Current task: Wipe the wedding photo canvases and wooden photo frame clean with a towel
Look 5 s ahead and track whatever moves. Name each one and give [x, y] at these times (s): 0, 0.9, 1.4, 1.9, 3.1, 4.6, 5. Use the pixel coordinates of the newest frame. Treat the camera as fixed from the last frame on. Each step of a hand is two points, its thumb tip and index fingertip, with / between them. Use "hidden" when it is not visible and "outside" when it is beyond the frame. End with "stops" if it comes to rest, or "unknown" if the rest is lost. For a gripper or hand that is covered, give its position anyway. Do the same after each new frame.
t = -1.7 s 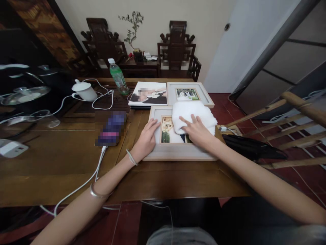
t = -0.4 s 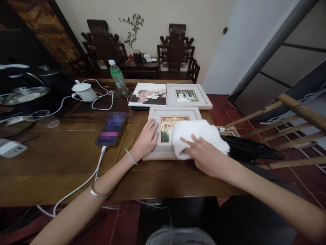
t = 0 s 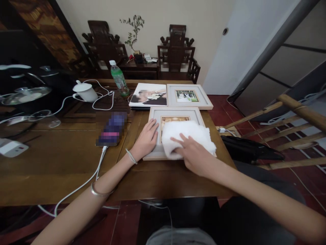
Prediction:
white fluffy towel: [187, 140] [182, 151] [172, 114] [200, 141] [213, 131] [208, 116] [212, 153]
left hand: [158, 132]/[161, 124] [159, 129]/[162, 122] [158, 127]/[158, 116] [159, 131]/[158, 119] [154, 134]/[161, 124] stops
right hand: [188, 156]/[171, 151] [182, 169]/[165, 167] [165, 125]/[159, 123] [200, 159]/[186, 159] [212, 145]/[204, 145] [204, 126]/[196, 124] [213, 169]/[196, 168]

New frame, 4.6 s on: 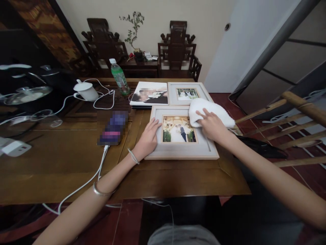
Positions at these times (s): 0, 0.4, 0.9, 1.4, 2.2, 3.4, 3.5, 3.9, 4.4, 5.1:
white fluffy towel: [210, 114] [214, 152] [194, 105] [199, 136] [190, 112] [188, 124] [190, 137] [184, 135] [183, 113] [176, 129]
left hand: [155, 133]/[162, 124] [155, 134]/[163, 124] [154, 135]/[163, 124] [154, 134]/[163, 124] [154, 134]/[163, 124] [158, 131]/[162, 123] [159, 131]/[162, 123] [158, 131]/[162, 123] [157, 131]/[162, 123] [157, 125]/[158, 117]
right hand: [206, 124]/[197, 123] [216, 168]/[198, 167] [196, 119]/[183, 116] [197, 150]/[185, 148] [188, 124]/[179, 123] [187, 138]/[173, 135] [190, 151]/[174, 149] [186, 151]/[169, 148] [180, 127]/[170, 125] [168, 144]/[162, 142]

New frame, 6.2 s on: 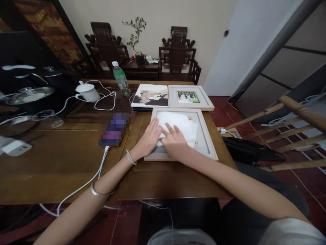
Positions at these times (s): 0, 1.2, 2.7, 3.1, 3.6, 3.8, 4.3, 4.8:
white fluffy towel: [176, 129] [218, 128] [220, 151] [195, 115] [197, 139] [198, 156] [193, 111] [197, 148]
left hand: [160, 129]/[160, 120] [155, 136]/[164, 126] [156, 135]/[164, 127] [159, 135]/[164, 126] [159, 134]/[163, 126] [159, 133]/[163, 126] [154, 134]/[166, 127] [157, 133]/[163, 126]
right hand: [165, 142]/[161, 139] [214, 141]/[205, 142] [215, 168]/[202, 168] [194, 127]/[182, 124] [192, 154]/[182, 150] [199, 175]/[184, 172] [190, 125]/[180, 120] [198, 163]/[182, 164]

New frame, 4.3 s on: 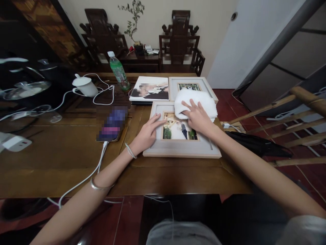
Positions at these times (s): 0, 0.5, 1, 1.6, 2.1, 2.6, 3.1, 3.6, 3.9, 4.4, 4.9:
white fluffy towel: [195, 105] [199, 143] [192, 110] [188, 145] [176, 115] [178, 133] [216, 141] [192, 140] [232, 141] [215, 109] [231, 143]
left hand: [153, 129]/[166, 122] [156, 128]/[163, 121] [157, 129]/[164, 120] [158, 128]/[163, 119] [161, 123]/[158, 112] [159, 123]/[159, 112] [162, 129]/[161, 118] stops
right hand: [191, 119]/[181, 114] [199, 160]/[182, 160] [190, 124]/[177, 120] [188, 160]/[171, 161] [167, 128]/[162, 126] [169, 150]/[164, 147] [199, 156]/[193, 154] [178, 156]/[175, 155] [219, 155]/[212, 157] [211, 120]/[203, 121] [228, 159]/[213, 159]

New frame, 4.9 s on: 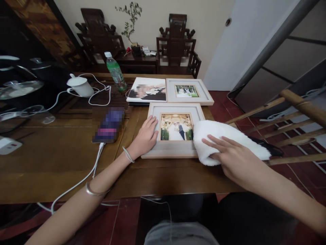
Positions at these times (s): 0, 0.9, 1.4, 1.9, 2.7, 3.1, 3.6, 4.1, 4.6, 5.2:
white fluffy towel: [227, 143] [172, 105] [212, 110] [208, 149] [201, 131] [190, 135] [190, 118] [183, 140] [181, 109] [174, 138]
left hand: [158, 130]/[160, 120] [153, 132]/[161, 121] [152, 133]/[161, 120] [152, 133]/[160, 121] [152, 132]/[160, 121] [152, 133]/[160, 121] [152, 132]/[160, 121] [153, 132]/[161, 121] [153, 132]/[161, 121] [154, 123]/[158, 115]
right hand: [223, 158]/[209, 158] [165, 113]/[164, 114] [207, 118]/[200, 120] [214, 164]/[193, 163] [197, 144]/[187, 142] [193, 148]/[176, 145] [188, 130]/[177, 129] [189, 154]/[170, 153] [181, 121]/[171, 121] [169, 154]/[159, 151]

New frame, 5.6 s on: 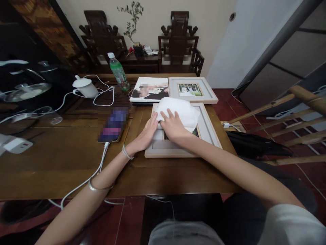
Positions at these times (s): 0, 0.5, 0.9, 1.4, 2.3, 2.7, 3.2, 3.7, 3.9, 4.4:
white fluffy towel: [177, 114] [174, 147] [178, 119] [170, 103] [222, 146] [201, 106] [200, 133] [189, 116] [188, 106] [182, 144]
left hand: [157, 120]/[159, 112] [155, 119]/[161, 114] [162, 125]/[159, 114] [156, 133]/[166, 125] [155, 133]/[166, 126] [155, 133]/[166, 125] [156, 132]/[165, 124] [158, 130]/[165, 122] [159, 129]/[164, 121] [159, 123]/[162, 116]
right hand: [166, 126]/[161, 124] [160, 166]/[157, 159] [169, 132]/[163, 130] [163, 113]/[159, 113] [229, 162]/[206, 164] [202, 120]/[188, 116] [199, 149]/[184, 146] [192, 129]/[176, 125] [186, 119]/[174, 116] [179, 161]/[165, 157]

